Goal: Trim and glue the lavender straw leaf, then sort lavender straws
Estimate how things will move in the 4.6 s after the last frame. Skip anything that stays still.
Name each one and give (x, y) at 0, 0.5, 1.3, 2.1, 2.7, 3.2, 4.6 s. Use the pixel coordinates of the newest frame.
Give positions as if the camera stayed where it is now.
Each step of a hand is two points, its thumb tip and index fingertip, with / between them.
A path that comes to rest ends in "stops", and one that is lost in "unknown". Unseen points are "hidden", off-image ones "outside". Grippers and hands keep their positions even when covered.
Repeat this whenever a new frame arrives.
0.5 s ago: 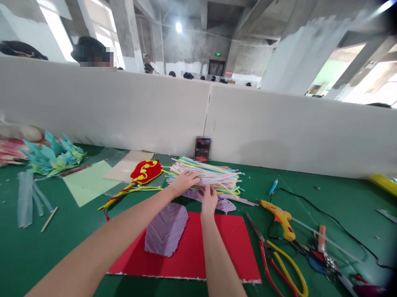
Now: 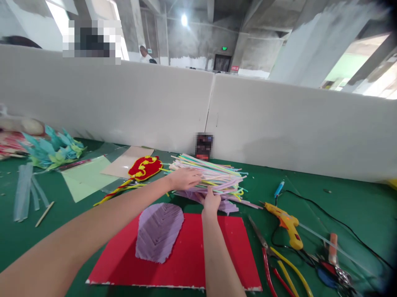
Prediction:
bundle of pastel straws: (207, 177) (208, 177) (211, 181) (204, 171) (213, 181) (213, 186) (213, 188)
left hand: (199, 183)/(201, 183) (196, 181)/(201, 174) (201, 191)/(200, 179) (201, 168)/(197, 167) (207, 197)/(212, 184) (197, 166)/(203, 161) (198, 177)/(197, 169)
right hand: (209, 184)/(211, 184) (210, 186)/(213, 184) (211, 189)/(215, 183) (216, 186)/(216, 185) (219, 180)/(220, 176) (222, 186)/(228, 185) (222, 185)/(228, 184)

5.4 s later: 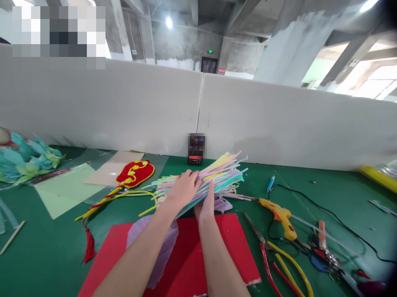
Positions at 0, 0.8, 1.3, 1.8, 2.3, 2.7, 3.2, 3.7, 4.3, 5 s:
left hand: (200, 180)/(199, 174) (196, 177)/(201, 171) (193, 181)/(194, 181) (190, 175)/(191, 179) (197, 181)/(196, 179) (197, 178)/(197, 179) (203, 180)/(203, 182) (199, 176)/(203, 174) (193, 174)/(199, 172) (200, 175)/(203, 176)

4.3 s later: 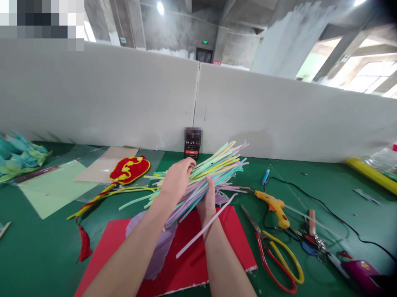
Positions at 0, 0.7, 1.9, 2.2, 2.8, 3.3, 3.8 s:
left hand: (190, 168)/(196, 166) (197, 169)/(200, 170) (210, 162)/(211, 163) (203, 165)/(203, 167) (213, 215)/(223, 206) (165, 182)/(171, 178) (176, 190)/(173, 201)

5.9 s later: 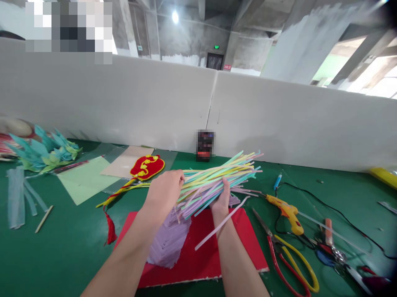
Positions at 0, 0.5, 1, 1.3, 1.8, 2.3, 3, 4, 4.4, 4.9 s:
left hand: (181, 181)/(183, 183) (184, 178)/(187, 180) (184, 175)/(187, 176) (182, 172)/(185, 172) (188, 176)/(190, 177) (184, 181)/(187, 184) (214, 168)/(211, 172) (214, 177)/(211, 170) (213, 175)/(214, 165) (211, 179)/(218, 173)

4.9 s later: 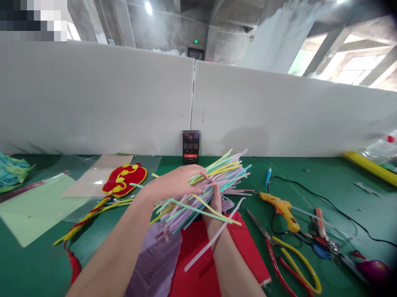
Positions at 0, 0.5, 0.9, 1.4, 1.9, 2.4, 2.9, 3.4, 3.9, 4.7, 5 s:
left hand: (200, 190)/(207, 180) (201, 197)/(209, 198) (204, 169)/(203, 173) (201, 173)/(204, 163) (205, 191)/(208, 170) (198, 176)/(203, 172) (197, 170)/(198, 173) (202, 181)/(201, 177) (195, 174)/(197, 175) (194, 173)/(195, 173) (192, 170)/(193, 172)

